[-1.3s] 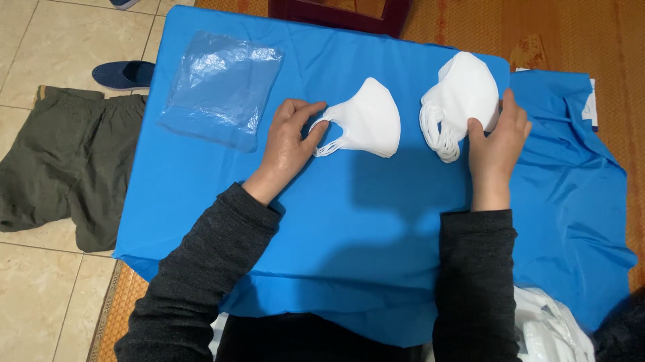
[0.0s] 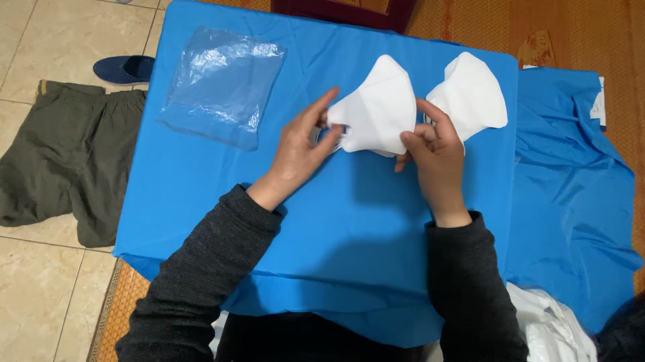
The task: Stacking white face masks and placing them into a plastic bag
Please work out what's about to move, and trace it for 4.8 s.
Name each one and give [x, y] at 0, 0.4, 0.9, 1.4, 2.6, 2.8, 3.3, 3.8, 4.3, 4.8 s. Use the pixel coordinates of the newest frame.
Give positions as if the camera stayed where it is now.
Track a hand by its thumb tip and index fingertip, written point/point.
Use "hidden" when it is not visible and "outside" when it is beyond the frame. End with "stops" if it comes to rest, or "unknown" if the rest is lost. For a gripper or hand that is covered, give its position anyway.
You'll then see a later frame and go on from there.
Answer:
white face mask: [472, 95] [472, 95] [472, 95] [472, 95] [470, 89] [469, 88] [451, 90] [374, 110] [368, 116] [367, 118]
left hand: [338, 129]/[332, 86] [321, 117]/[324, 91] [322, 129]/[326, 108] [331, 126]/[329, 102] [332, 128]/[331, 102] [334, 128]/[332, 102] [345, 134]/[332, 84] [327, 120]/[329, 90] [323, 127]/[328, 107] [329, 128]/[323, 99]
right hand: [407, 134]/[420, 102] [406, 130]/[418, 102] [394, 135]/[392, 120] [484, 119]/[516, 92] [493, 115]/[509, 85] [489, 115]/[501, 89] [469, 119]/[476, 111] [405, 133]/[414, 103] [398, 135]/[391, 118] [484, 115]/[500, 94]

